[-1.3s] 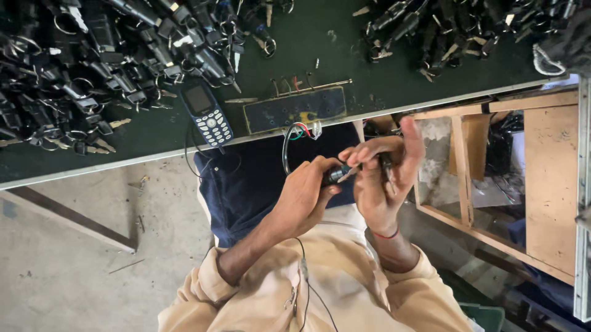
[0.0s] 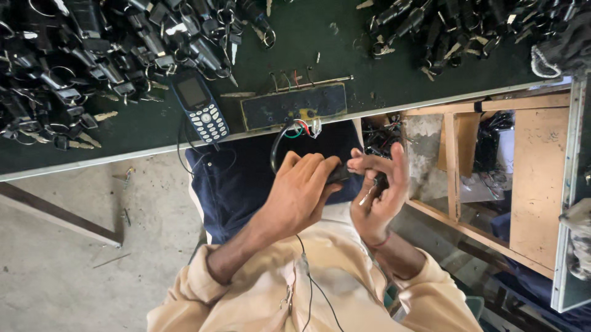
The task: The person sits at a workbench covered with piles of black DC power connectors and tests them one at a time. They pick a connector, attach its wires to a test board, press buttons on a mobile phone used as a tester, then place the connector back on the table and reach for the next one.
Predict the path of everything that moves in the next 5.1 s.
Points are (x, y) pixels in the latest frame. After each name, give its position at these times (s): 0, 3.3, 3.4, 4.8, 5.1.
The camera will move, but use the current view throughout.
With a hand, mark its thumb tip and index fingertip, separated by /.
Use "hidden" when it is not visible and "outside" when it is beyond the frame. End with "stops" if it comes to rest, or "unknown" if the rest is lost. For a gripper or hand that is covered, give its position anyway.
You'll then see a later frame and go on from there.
left hand: (337, 189)/(339, 162) outside outside (320, 160)/(328, 159) (318, 162)/(325, 161)

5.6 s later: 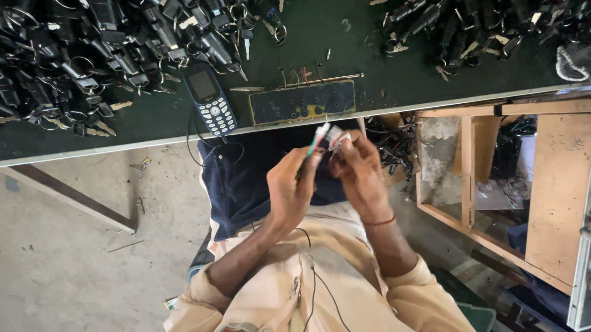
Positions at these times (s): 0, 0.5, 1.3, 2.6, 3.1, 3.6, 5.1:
black key-switch connector with cable and coloured wires: (320, 155) (314, 164) (315, 160) (313, 165) (313, 165) (313, 157) (313, 152)
left hand: (319, 158)/(322, 154) (317, 154)/(318, 153) (316, 149)/(319, 148) (310, 141)/(309, 147) (312, 141)/(310, 145) (311, 136)/(310, 140) (312, 130)/(311, 132)
right hand: (349, 143)/(339, 142) (341, 148)/(331, 150) (336, 137)/(326, 140) (331, 142)/(324, 131) (334, 140)/(324, 137) (332, 138)/(323, 145) (322, 130)/(316, 139)

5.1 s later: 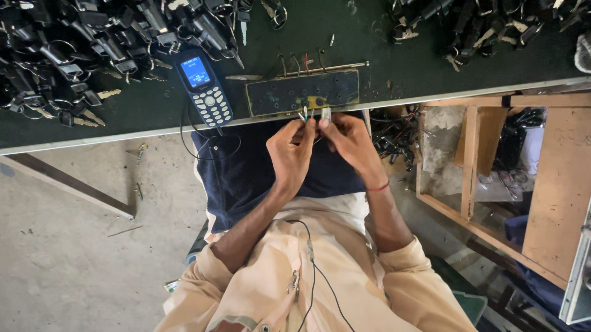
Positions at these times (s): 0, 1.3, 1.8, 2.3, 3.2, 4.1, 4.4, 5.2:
black key-switch connector with cable and coloured wires: (313, 143) (315, 160) (314, 158) (309, 158) (307, 159) (309, 160) (310, 161) (306, 170)
left hand: (313, 120)/(312, 122) (309, 128)/(301, 137) (308, 123)/(306, 130) (305, 121)/(307, 127) (298, 121)/(298, 130) (303, 114)/(306, 127) (304, 109)/(307, 121) (211, 130)/(221, 101)
right hand: (323, 120)/(317, 129) (322, 118)/(316, 122) (321, 119)/(315, 120) (318, 119)/(313, 122) (317, 118)/(313, 121) (315, 149)/(305, 138) (302, 147)/(292, 140) (344, 178)/(343, 166)

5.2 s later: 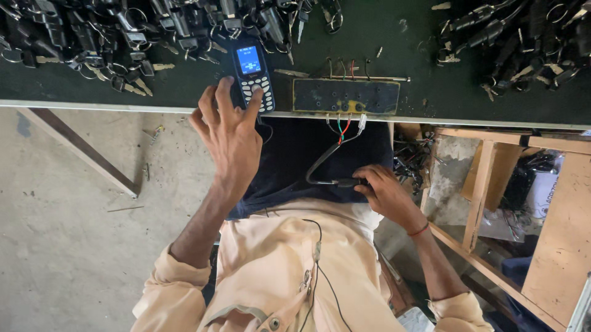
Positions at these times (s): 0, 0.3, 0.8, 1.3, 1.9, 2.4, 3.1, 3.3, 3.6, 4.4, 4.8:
black key-switch connector with cable and coloured wires: (321, 175) (322, 176) (322, 176) (323, 176) (324, 176) (324, 177) (324, 177) (324, 176) (337, 173) (325, 181) (325, 180)
left hand: (243, 119)/(258, 93) (249, 114)/(257, 92) (251, 113)/(258, 94) (251, 116)/(260, 92) (249, 115)/(257, 93) (252, 116)/(261, 95) (255, 116)/(265, 95) (258, 119)/(267, 95) (336, 194)/(361, 176) (249, 112)/(259, 89) (253, 111)/(260, 91)
right hand: (358, 188)/(358, 176) (359, 188)/(360, 177) (360, 188)/(361, 177) (360, 188)/(361, 177) (362, 189)/(363, 176) (362, 189)/(364, 176) (363, 189)/(364, 177) (363, 188)/(364, 177) (370, 195)/(366, 177) (366, 192)/(369, 182) (367, 191)/(370, 181)

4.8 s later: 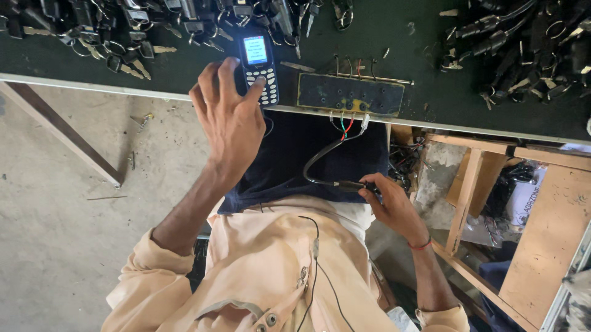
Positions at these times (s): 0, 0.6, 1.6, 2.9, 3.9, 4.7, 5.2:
left hand: (253, 104)/(262, 84) (256, 105)/(263, 85) (259, 113)/(269, 83) (258, 107)/(269, 84) (249, 103)/(261, 79) (251, 110)/(264, 88) (356, 198)/(361, 179)
right hand: (361, 192)/(364, 182) (362, 194)/(366, 183) (361, 194)/(365, 183) (361, 191)/(364, 180) (358, 191)/(362, 180) (358, 193)/(362, 182) (385, 189)/(381, 181)

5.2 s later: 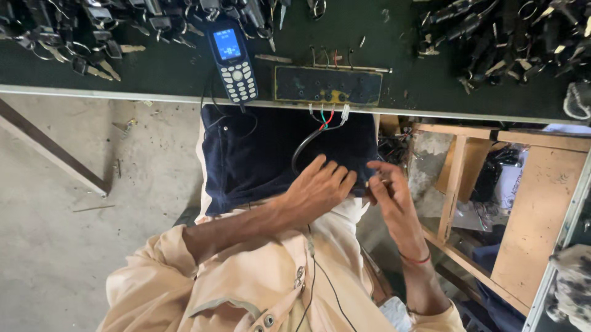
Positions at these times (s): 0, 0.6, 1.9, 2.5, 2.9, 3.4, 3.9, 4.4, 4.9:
black key-switch connector with cable and coloured wires: (312, 168) (305, 157) (310, 146) (311, 146) (316, 137) (328, 160) (424, 121) hidden hidden
left hand: (345, 191)/(348, 171) (341, 187)/(340, 173) (360, 171)/(357, 152) (356, 171)/(355, 154) (364, 167)/(367, 149) (388, 189)/(396, 172) (403, 167)/(451, 149) outside (357, 139)/(393, 122)
right hand: (372, 180)/(369, 173) (358, 175)/(356, 185) (398, 140)/(393, 131) (388, 142)/(395, 124) (399, 125)/(408, 108) (442, 128)/(452, 113) (416, 159)/(421, 140) (408, 123)/(396, 112) outside

